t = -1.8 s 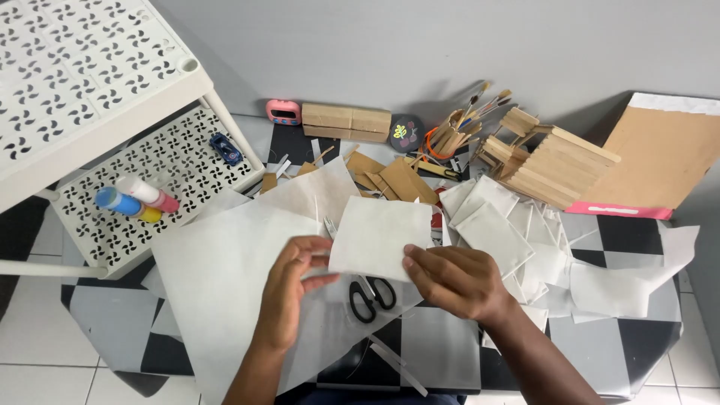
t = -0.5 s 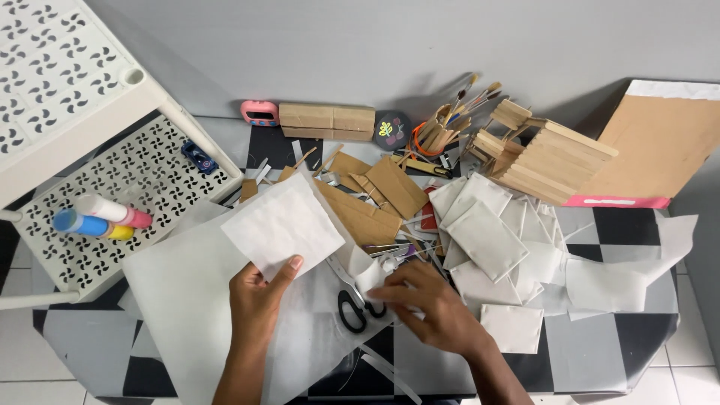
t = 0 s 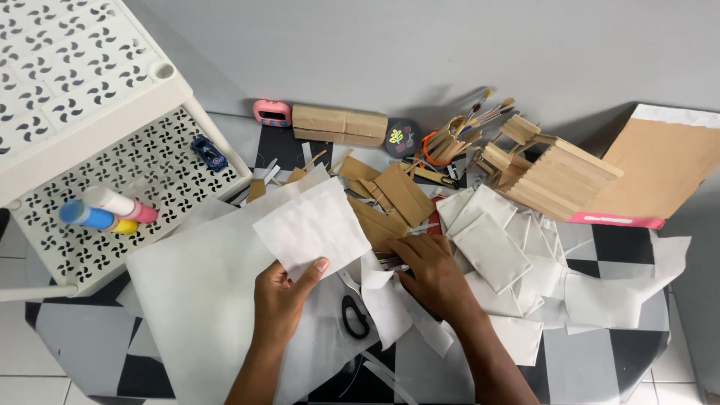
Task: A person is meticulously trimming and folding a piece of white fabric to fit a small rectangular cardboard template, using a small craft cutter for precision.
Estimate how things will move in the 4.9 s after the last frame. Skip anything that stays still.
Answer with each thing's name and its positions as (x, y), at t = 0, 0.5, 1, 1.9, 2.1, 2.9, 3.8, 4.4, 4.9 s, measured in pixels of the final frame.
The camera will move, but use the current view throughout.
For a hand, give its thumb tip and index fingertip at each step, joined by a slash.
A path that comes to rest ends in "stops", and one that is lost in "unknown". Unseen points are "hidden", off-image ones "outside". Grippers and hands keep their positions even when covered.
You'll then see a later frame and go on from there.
cardboard piece wrapped in white fabric: (312, 231) (325, 222) (359, 239) (359, 249) (358, 248) (345, 257) (356, 250) stops
small purple stapler: (394, 259) (431, 250) (388, 280) (381, 293) (380, 292) (429, 282) (419, 277) stops
left hand: (324, 264)/(321, 268) (338, 255)/(314, 285) (365, 274)/(363, 270) (364, 281)/(363, 279) (364, 281)/(362, 280) (318, 266)/(322, 261) (366, 282)/(361, 269) (364, 283)/(361, 265) (369, 288)/(369, 270)
right hand: (397, 267)/(385, 242) (439, 269)/(426, 241) (391, 288)/(382, 272) (382, 301)/(380, 290) (381, 299)/(378, 288) (407, 286)/(412, 297) (387, 273)/(407, 290) (388, 284)/(385, 267) (387, 277)/(391, 277)

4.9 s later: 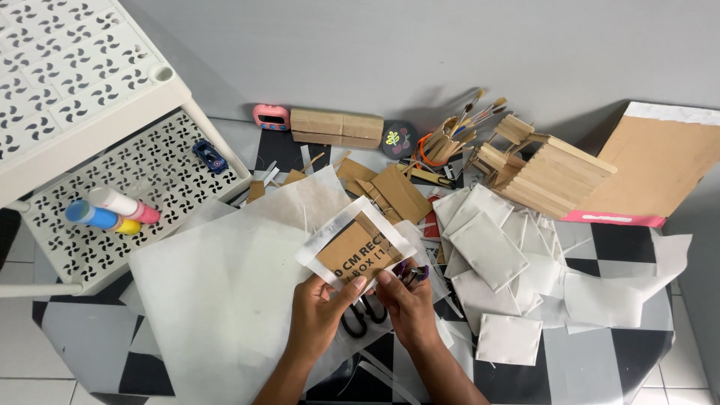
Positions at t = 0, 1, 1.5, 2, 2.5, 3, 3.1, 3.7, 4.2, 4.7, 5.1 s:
small purple stapler: (412, 273) (420, 268) (420, 265) (399, 272) (418, 272) (379, 324) (381, 327) (414, 281) (415, 278) stops
left hand: (363, 281)/(363, 264) (373, 284)/(373, 276) (376, 279)/(367, 261) (364, 271)/(357, 257) (360, 273)/(320, 238) (373, 286)/(362, 306) (371, 289)/(357, 306) (370, 287)/(372, 285) (373, 279)/(374, 269) stops
right hand: (381, 272)/(386, 272) (389, 267)/(402, 282) (389, 262)/(402, 279) (381, 276)/(383, 277) (391, 266)/(398, 278) (375, 294)/(383, 291) (373, 298)/(381, 293) (381, 275)/(382, 275) (381, 273)/(397, 293) (387, 268)/(405, 292) (387, 271)/(404, 291)

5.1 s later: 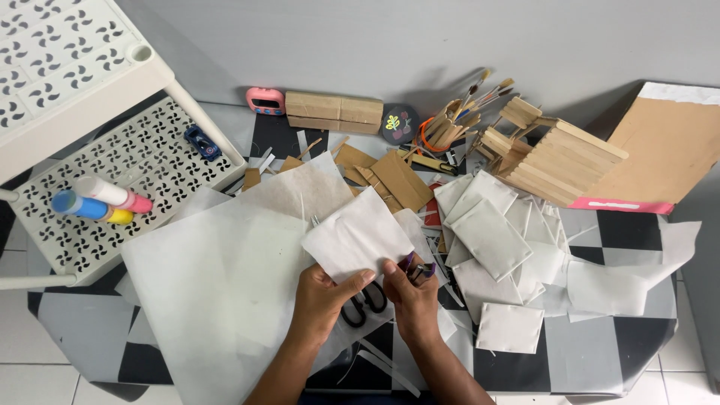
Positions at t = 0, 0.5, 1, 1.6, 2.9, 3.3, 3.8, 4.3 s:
cardboard piece wrapped in white fabric: (358, 239) (357, 242) (355, 242) (353, 245) (343, 246) (316, 236) (319, 238) (323, 243)
small purple stapler: (417, 268) (381, 277) (383, 276) (377, 289) (370, 284) (386, 248) (377, 260) (388, 265)
left hand: (373, 274)/(371, 259) (367, 277)/(366, 279) (361, 284)/(363, 275) (359, 288)/(360, 278) (350, 287)/(351, 275) (327, 261)/(322, 251) (347, 271)/(328, 259) (347, 280)/(328, 266)
right hand: (387, 262)/(404, 282) (383, 281)/(372, 275) (384, 280)/(380, 285) (379, 294)/(370, 287) (368, 286)/(371, 291) (382, 255)/(382, 238) (358, 264)/(370, 242) (364, 267)/(384, 258)

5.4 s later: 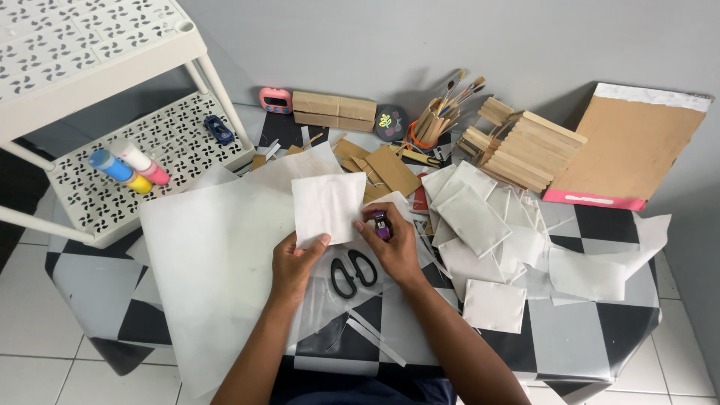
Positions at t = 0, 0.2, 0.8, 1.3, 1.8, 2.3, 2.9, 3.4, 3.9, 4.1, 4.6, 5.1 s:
cardboard piece wrapped in white fabric: (328, 209) (331, 213) (334, 210) (339, 215) (333, 217) (312, 216) (327, 194) (335, 110) (336, 138) (331, 161) (333, 177) (328, 185)
small purple stapler: (381, 226) (383, 225) (383, 219) (384, 219) (379, 218) (357, 217) (369, 200) stops
left hand: (333, 234)/(328, 239) (335, 235)/(330, 235) (331, 233)/(327, 225) (328, 235)/(325, 230) (323, 237)/(321, 231) (313, 234)/(304, 221) (286, 208)/(289, 181) (380, 122)/(365, 112) (366, 153)/(346, 141) (359, 170)/(344, 166) (357, 190)/(341, 173) (360, 195)/(344, 183)
right hand: (357, 224)/(366, 214) (356, 225)/(369, 209) (358, 224)/(372, 197) (358, 220)/(371, 208) (355, 224)/(371, 201) (338, 230)/(355, 201) (373, 179)/(373, 189) (396, 112)/(384, 120) (386, 149)/(386, 151) (377, 168)/(379, 168) (376, 186)/(379, 182) (373, 195)/(374, 196)

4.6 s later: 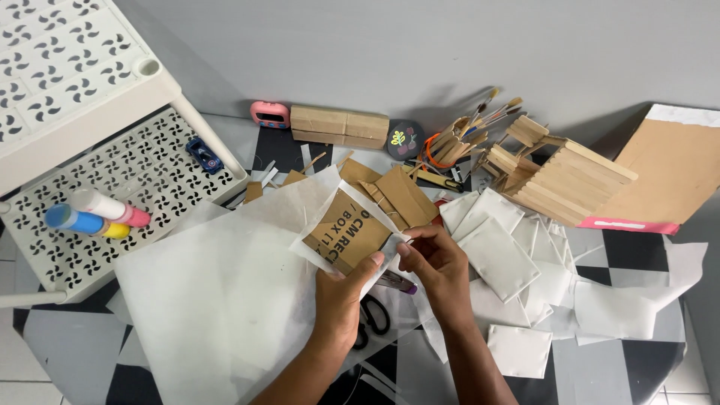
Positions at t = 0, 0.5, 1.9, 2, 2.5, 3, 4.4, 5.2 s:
cardboard piece wrapped in white fabric: (349, 234) (343, 240) (333, 244) (332, 244) (333, 247) (367, 242) (347, 228) (360, 247)
small purple stapler: (397, 282) (397, 282) (397, 282) (397, 282) hidden hidden (386, 282) (382, 289)
left hand: (380, 256)/(357, 225) (382, 257)/(360, 234) (372, 263)/(355, 248) (373, 262)/(356, 245) (375, 267)/(363, 260) (362, 279)/(373, 285) (359, 271)/(360, 267) (372, 279)/(371, 274)
right hand: (401, 247)/(403, 238) (396, 254)/(397, 253) (376, 276)/(382, 266) (378, 274)/(384, 267) (380, 277)/(381, 279) (394, 282)/(396, 290) (388, 295)/(388, 274) (381, 297)/(384, 285)

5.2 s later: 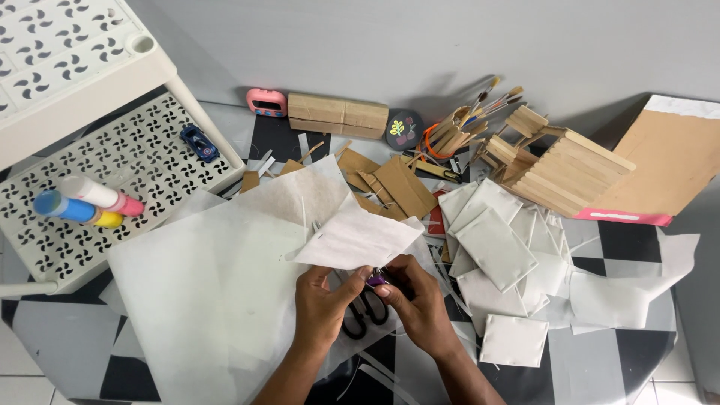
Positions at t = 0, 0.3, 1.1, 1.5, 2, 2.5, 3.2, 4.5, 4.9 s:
cardboard piece wrapped in white fabric: (358, 236) (360, 236) (357, 234) (355, 231) (352, 218) (348, 227) (343, 229) (359, 216) (353, 214)
small purple stapler: (379, 279) (380, 280) (376, 283) (376, 281) (379, 262) (379, 264) (378, 263) (423, 244) (418, 244)
left hand: (370, 269)/(369, 263) (369, 271)/(370, 262) (364, 271)/(366, 269) (363, 268)/(367, 258) (378, 263)/(367, 244) (372, 264)/(361, 242) (367, 263)/(357, 238) (353, 249)/(361, 246) (356, 250)/(355, 228)
right hand: (378, 287)/(381, 276) (380, 289)/(384, 278) (376, 295)/(381, 283) (374, 288)/(379, 279) (369, 262)/(371, 255) (368, 264)/(369, 256) (362, 262)/(365, 254) (400, 241)/(409, 247) (394, 243)/(401, 239)

